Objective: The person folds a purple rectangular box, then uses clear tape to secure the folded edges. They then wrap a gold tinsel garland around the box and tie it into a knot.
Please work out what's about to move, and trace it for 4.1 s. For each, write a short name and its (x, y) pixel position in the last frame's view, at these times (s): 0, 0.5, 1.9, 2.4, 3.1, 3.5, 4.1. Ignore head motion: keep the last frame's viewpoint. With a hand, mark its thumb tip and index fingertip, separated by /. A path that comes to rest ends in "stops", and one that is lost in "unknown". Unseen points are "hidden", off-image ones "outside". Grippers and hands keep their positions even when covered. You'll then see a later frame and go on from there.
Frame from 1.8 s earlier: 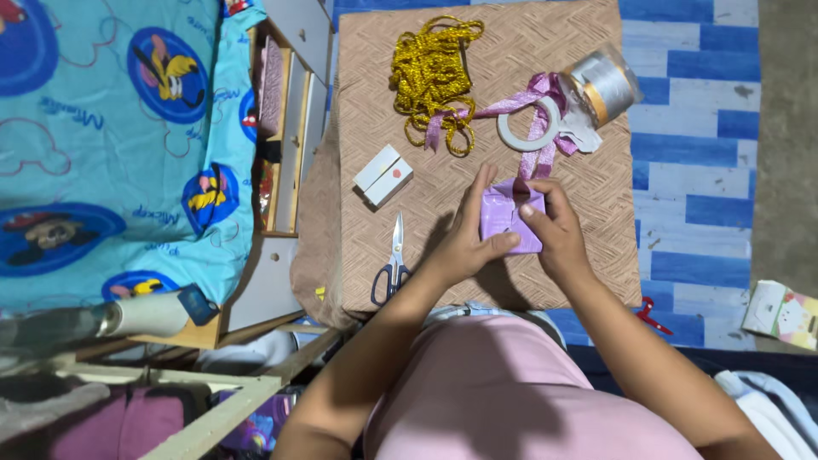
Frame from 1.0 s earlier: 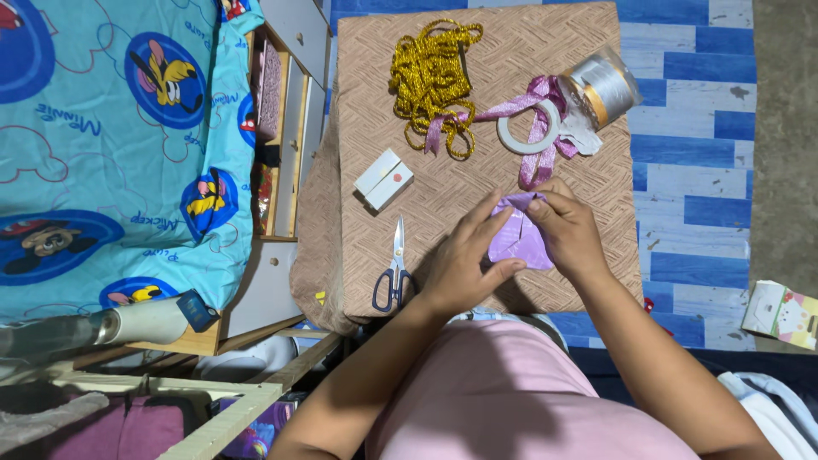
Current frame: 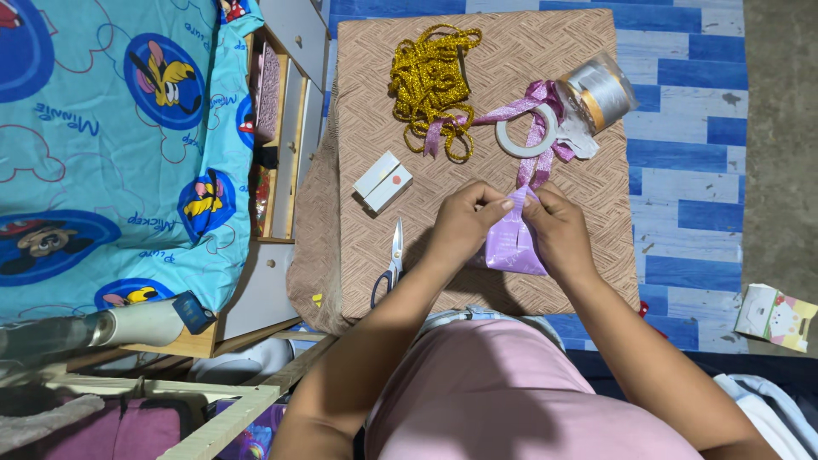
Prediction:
left hand: (512, 204)/(506, 206) (514, 208)/(505, 207) (508, 232)/(497, 195) (503, 211)/(499, 220) (519, 219)/(513, 222) stops
right hand: (523, 203)/(524, 219) (518, 195)/(532, 216) (519, 223)/(511, 218) (524, 209)/(524, 221) (525, 206)/(537, 196) (518, 205)/(520, 210) (515, 271)/(560, 228)

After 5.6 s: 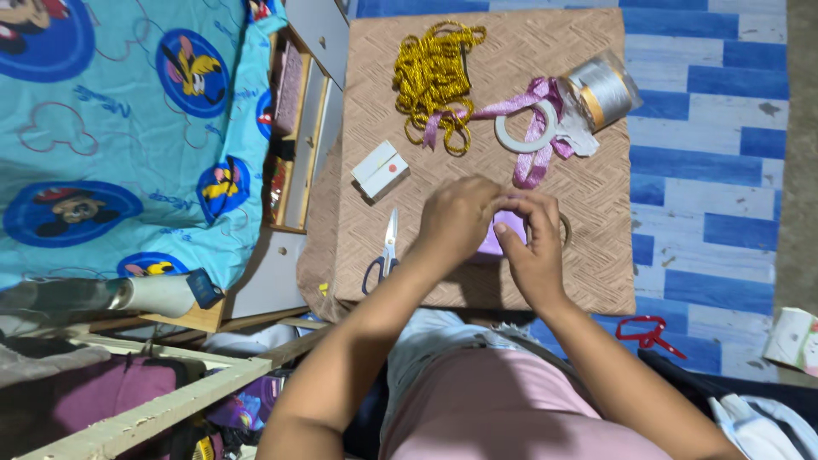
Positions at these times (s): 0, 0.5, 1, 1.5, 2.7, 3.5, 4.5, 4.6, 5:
clear tape roll: (557, 230) (557, 230) (557, 230) hidden hidden (551, 235) (574, 172) (575, 171) (571, 177)
left hand: (504, 198)/(503, 195) (500, 214)/(505, 204) (507, 243)/(506, 204) (497, 272)/(481, 188) (517, 254)/(511, 197) (517, 254)/(509, 201) (503, 238)/(501, 198) stops
right hand: (497, 225)/(503, 206) (504, 221)/(527, 199) (507, 215)/(510, 200) (506, 219)/(509, 205) (517, 224)/(523, 197) (537, 271)/(543, 255) (605, 205)/(601, 197) (597, 205)/(594, 197) (621, 208)/(595, 170)

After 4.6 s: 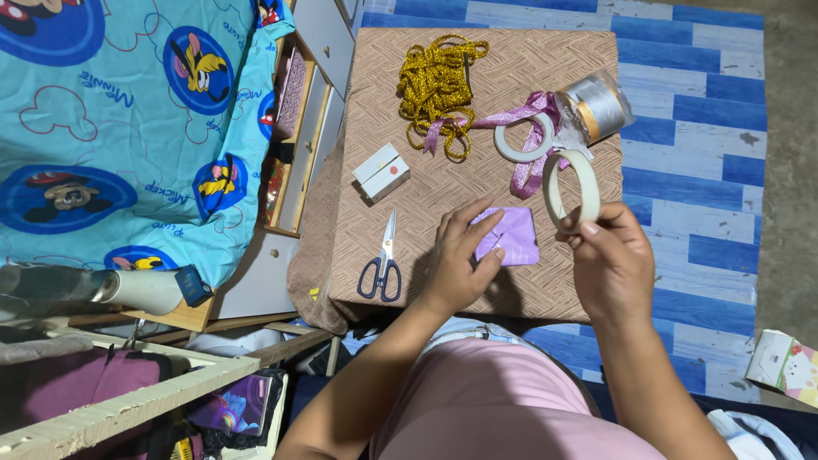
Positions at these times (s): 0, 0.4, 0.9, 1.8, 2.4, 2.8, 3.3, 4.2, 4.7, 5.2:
purple wrapped box: (507, 236) (504, 232) (479, 234) stops
clear tape roll: (570, 192) (567, 196) (571, 189) (472, 245) (403, 255) (379, 249) (400, 235) (380, 241) (372, 254) (380, 232)
left hand: (500, 253)/(499, 213) (497, 248)/(496, 209) (511, 259)/(497, 196) (468, 263)/(465, 226) (406, 274)/(408, 233) (387, 263)/(384, 237) (407, 245)/(406, 225) (400, 248)/(407, 242) (382, 276)/(396, 264) (399, 272)/(405, 232)
right hand: (591, 224)/(589, 217) (615, 228)/(591, 191) (607, 221)/(591, 183) (534, 242)/(520, 241) (463, 256)/(459, 253) (442, 245)/(431, 249) (456, 229)/(459, 240) (417, 234)/(428, 230) (386, 258)/(398, 249) (398, 247)/(411, 228)

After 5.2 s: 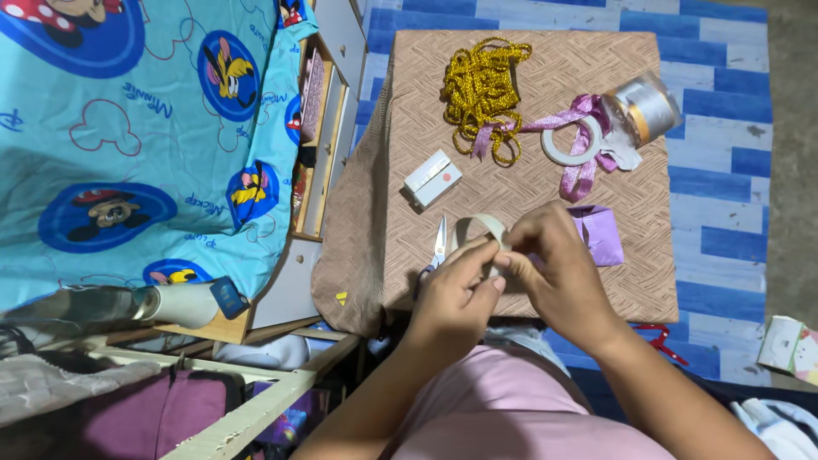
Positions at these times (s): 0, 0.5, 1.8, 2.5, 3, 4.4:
clear tape roll: (481, 243) (518, 261) (465, 209) (448, 206) (468, 202) (477, 216)
left hand: (494, 282)/(493, 242) (493, 262)/(518, 243) (463, 210)/(467, 219) (450, 207)/(452, 218) (482, 209)/(477, 218) (483, 209)/(457, 179)
right hand: (496, 257)/(513, 238) (515, 257)/(522, 242) (474, 249)/(486, 234) (465, 251)/(464, 231) (502, 232)/(487, 232) (501, 233)/(505, 223)

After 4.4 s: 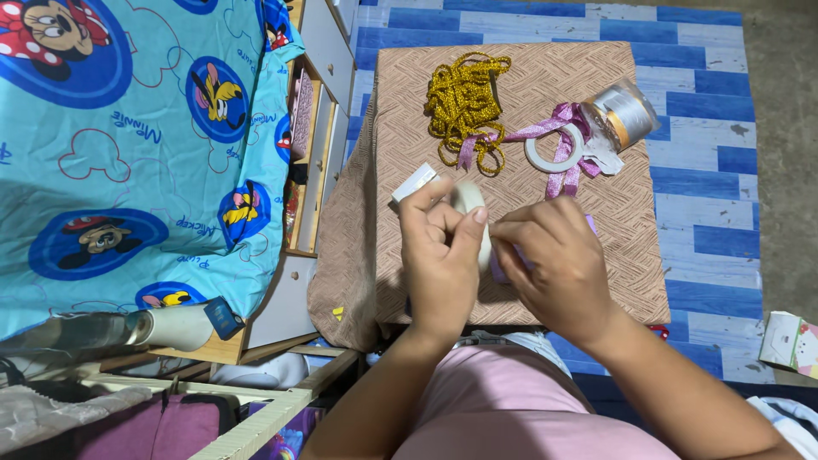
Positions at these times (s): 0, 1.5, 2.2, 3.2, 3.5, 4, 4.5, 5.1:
clear tape roll: (472, 222) (498, 192) (487, 187) (485, 185) (485, 184) (474, 198) (496, 231) (505, 257)
left hand: (478, 215)/(450, 186) (494, 221)/(499, 207) (504, 222)/(504, 202) (502, 222)/(499, 203) (503, 221)/(499, 204) (493, 212)/(482, 183) (504, 219)/(505, 188) (501, 208)/(513, 210)
right hand: (497, 239)/(500, 229) (530, 221)/(531, 215) (525, 219)/(518, 217) (526, 214)/(521, 213) (526, 216)/(521, 212) (514, 218)/(516, 205) (518, 233)/(524, 224) (544, 241)/(545, 232)

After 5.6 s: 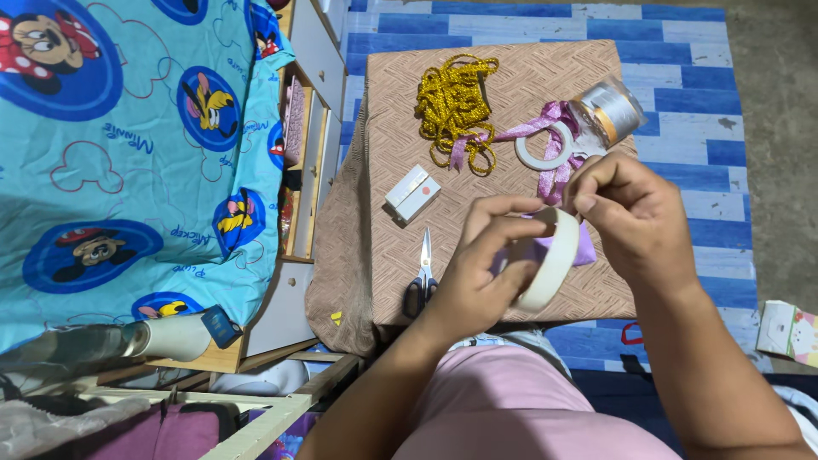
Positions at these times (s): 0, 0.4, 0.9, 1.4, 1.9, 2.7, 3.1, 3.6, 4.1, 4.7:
purple wrapped box: (562, 243) (562, 243) (562, 243) (562, 243) (562, 243) (565, 225) (573, 217) (572, 212) (574, 208) (580, 205)
clear tape roll: (546, 259) (575, 268) (541, 291) (566, 272) (574, 246) (520, 275) (538, 267) (555, 267) (559, 256) (558, 254)
left hand: (539, 263)/(535, 236) (524, 279)/(543, 296) (528, 327)/(496, 318) (587, 279)/(582, 258) (593, 250)/(588, 246) (542, 218)/(540, 228) (568, 207)/(554, 221) (565, 213)/(559, 240) (557, 212)/(558, 232) (565, 207)/(558, 227)
right hand: (583, 202)/(585, 200) (676, 182)/(672, 190) (620, 209)/(619, 208) (622, 261)/(624, 249) (642, 234)/(647, 226) (567, 250)/(560, 216) (559, 234)/(561, 207) (559, 232)/(560, 205) (557, 227)/(561, 201) (571, 210)/(568, 188)

